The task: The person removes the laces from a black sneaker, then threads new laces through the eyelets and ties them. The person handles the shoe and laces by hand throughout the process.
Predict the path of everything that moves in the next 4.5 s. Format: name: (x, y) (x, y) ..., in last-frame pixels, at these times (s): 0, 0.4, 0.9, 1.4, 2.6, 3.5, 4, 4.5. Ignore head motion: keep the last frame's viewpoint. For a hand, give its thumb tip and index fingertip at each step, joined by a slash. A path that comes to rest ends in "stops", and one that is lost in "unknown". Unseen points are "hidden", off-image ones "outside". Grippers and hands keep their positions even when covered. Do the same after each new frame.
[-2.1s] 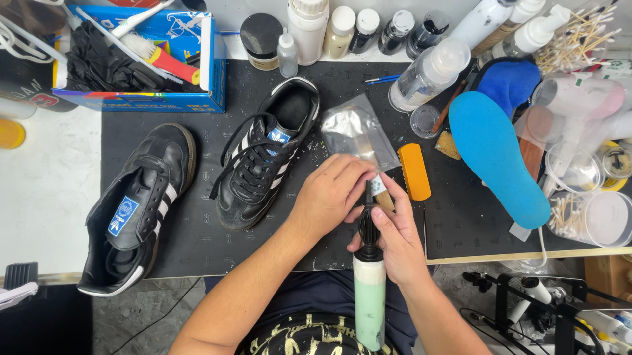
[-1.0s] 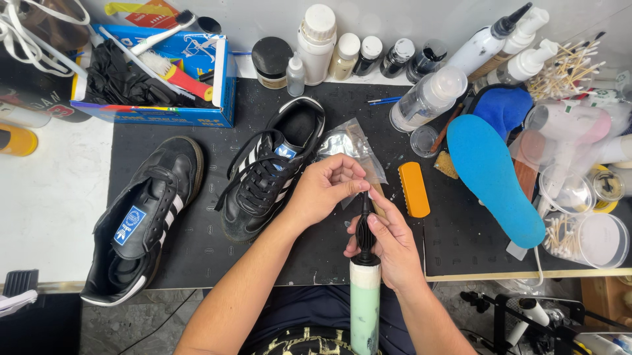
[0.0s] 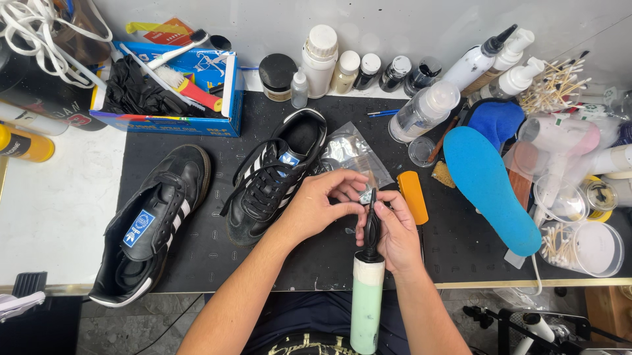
green and black hand air pump: (368, 276) (365, 276) (362, 278) (351, 281) (352, 282) (359, 282) (289, 249) (286, 252)
clear inflatable plastic bag: (352, 158) (352, 157) (353, 167) (345, 169) (375, 170) (378, 176) (418, 160) (408, 189)
left hand: (361, 209)/(366, 180) (358, 190)/(361, 179) (361, 211)/(363, 202) (349, 216)/(350, 209) (353, 204)/(332, 181) (373, 232)/(348, 191) (295, 279)/(283, 227) (295, 277)/(281, 224)
right hand: (380, 203)/(373, 199) (373, 207)/(369, 204) (375, 210)/(373, 207) (363, 212)/(360, 206) (376, 208)/(373, 210) (372, 201)/(353, 197) (368, 161)/(365, 197) (359, 177)/(356, 211)

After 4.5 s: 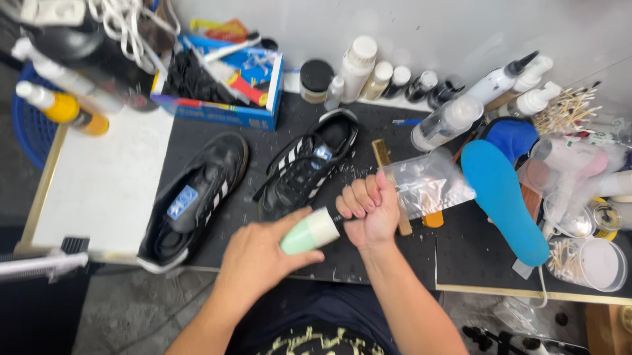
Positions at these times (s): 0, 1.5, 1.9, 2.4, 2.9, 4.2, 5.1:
green and black hand air pump: (310, 233) (303, 213) (303, 209) (321, 214) (301, 217) (318, 231) (327, 222)
clear inflatable plastic bag: (430, 184) (466, 182) (462, 176) (443, 175) (493, 166) (425, 168) (432, 164)
left hand: (319, 255)/(308, 206) (313, 238)/(294, 190) (318, 234)/(295, 192) (332, 238)/(306, 196) (324, 240)/(300, 199) (351, 230)/(337, 209) (357, 221)/(344, 200)
right hand: (384, 171)/(379, 201) (436, 156)/(425, 185) (436, 150)/(423, 182) (410, 161)/(397, 188) (469, 145)/(449, 181) (440, 166)/(429, 145) (387, 178)/(370, 185)

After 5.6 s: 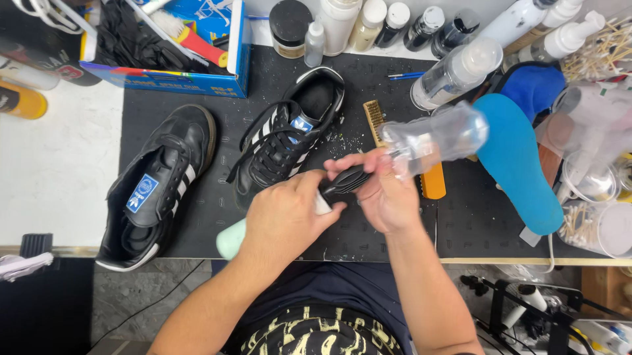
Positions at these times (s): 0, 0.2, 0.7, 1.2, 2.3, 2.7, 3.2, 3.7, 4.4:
green and black hand air pump: (308, 204) (324, 202) (367, 195) (409, 118) stops
clear inflatable plastic bag: (434, 138) (463, 125) (522, 133) (401, 164) (335, 103) (317, 109) hidden hidden hidden
black sneaker with white stripes: (288, 136) (288, 136) (288, 136) (288, 136) (291, 162) (292, 162) (290, 170) (298, 152) (297, 150)
left hand: (344, 208)/(323, 179) (356, 210)/(336, 187) (402, 153)/(361, 107) (389, 169)/(385, 134) (312, 135)/(309, 132) (312, 138)/(309, 133) (304, 146)/(301, 124) (280, 205)/(230, 137) (281, 196)/(252, 144)
right hand: (387, 155)/(371, 168) (419, 146)/(394, 150) (479, 178)/(471, 186) (413, 222)/(402, 189) (328, 113)/(348, 97) (321, 134)/(318, 118) (302, 158)/(324, 147) (313, 145)/(332, 148) (307, 149)/(299, 145)

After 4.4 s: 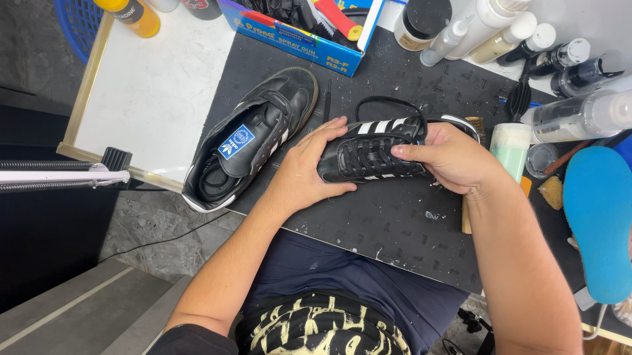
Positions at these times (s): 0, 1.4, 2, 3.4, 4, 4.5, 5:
black sneaker with white stripes: (390, 150) (386, 151) (393, 153) (400, 137) (405, 145) (370, 157) (367, 158)
left hand: (353, 191)/(346, 129) (345, 191)/(333, 122) (349, 193)/(344, 134) (368, 156)/(308, 76) (367, 161)/(321, 76) (288, 95)/(344, 76) (420, 94)/(414, 83)
right hand: (397, 151)/(385, 143) (415, 164)/(414, 143) (403, 158)/(399, 136) (447, 192)/(481, 146) (443, 200)/(486, 166) (388, 230)/(439, 196) (345, 246)/(374, 214)

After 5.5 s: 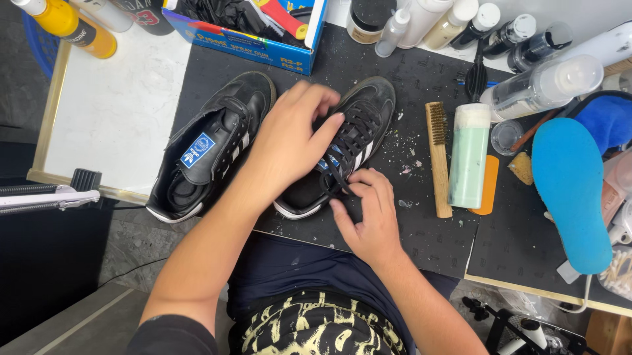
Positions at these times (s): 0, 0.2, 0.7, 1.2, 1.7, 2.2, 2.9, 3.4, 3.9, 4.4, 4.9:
black sneaker with white stripes: (344, 146) (342, 147) (350, 153) (340, 152) (341, 153) (336, 154) (230, 169) stops
black sneaker with white stripes: (210, 147) (210, 147) (210, 147) (210, 147) (210, 147) (205, 140) (336, 132) (372, 140) (365, 153) (391, 130) (372, 139)
left hand: (337, 120)/(332, 102) (308, 168)/(307, 148) (332, 176)/(331, 163) (302, 196)/(299, 184) (293, 197)/(295, 183) (166, 131)/(159, 122) (308, 132)/(302, 106) (372, 181)/(367, 130) (383, 183)/(374, 175) (352, 135)/(336, 101) (356, 164)/(346, 129)
right hand: (335, 201)/(348, 187) (333, 205)/(345, 186) (377, 192)/(382, 169) (390, 176)/(390, 163) (325, 231)/(310, 204) (360, 153)/(394, 112) (329, 184)/(327, 165) (392, 193)/(406, 149) (433, 158)/(407, 135) (436, 97)/(426, 88) (384, 86)/(391, 75)

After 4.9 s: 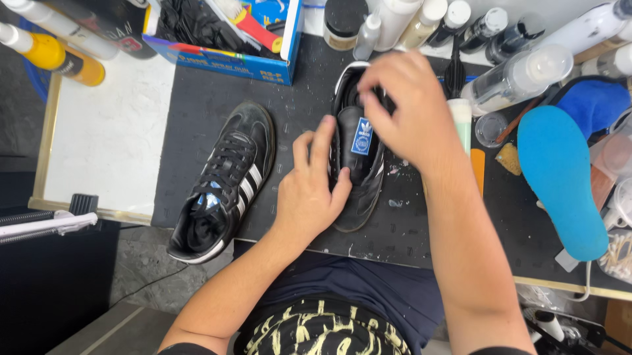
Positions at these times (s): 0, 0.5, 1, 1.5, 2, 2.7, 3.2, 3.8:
black sneaker with white stripes: (357, 148) (354, 151) (358, 149) (354, 152) (358, 169) (357, 152) (352, 154) (358, 178)
black shoelace: hidden (353, 101) (353, 101) (342, 106) (352, 72) (422, 135) (396, 134) (420, 108)
left hand: (343, 173)/(331, 140) (340, 168)/(325, 127) (333, 143)/(326, 131) (331, 144)/(327, 136) (367, 88)/(346, 100) (355, 162)/(354, 152) (373, 183)/(370, 165) (427, 138)/(407, 121)
right hand: (363, 97)/(367, 86) (363, 141)/(373, 122) (373, 140)/(382, 123) (374, 140)/(390, 128) (361, 142)/(367, 101) (439, 142)/(434, 131) (404, 148)/(401, 121) (379, 168)/(387, 124)

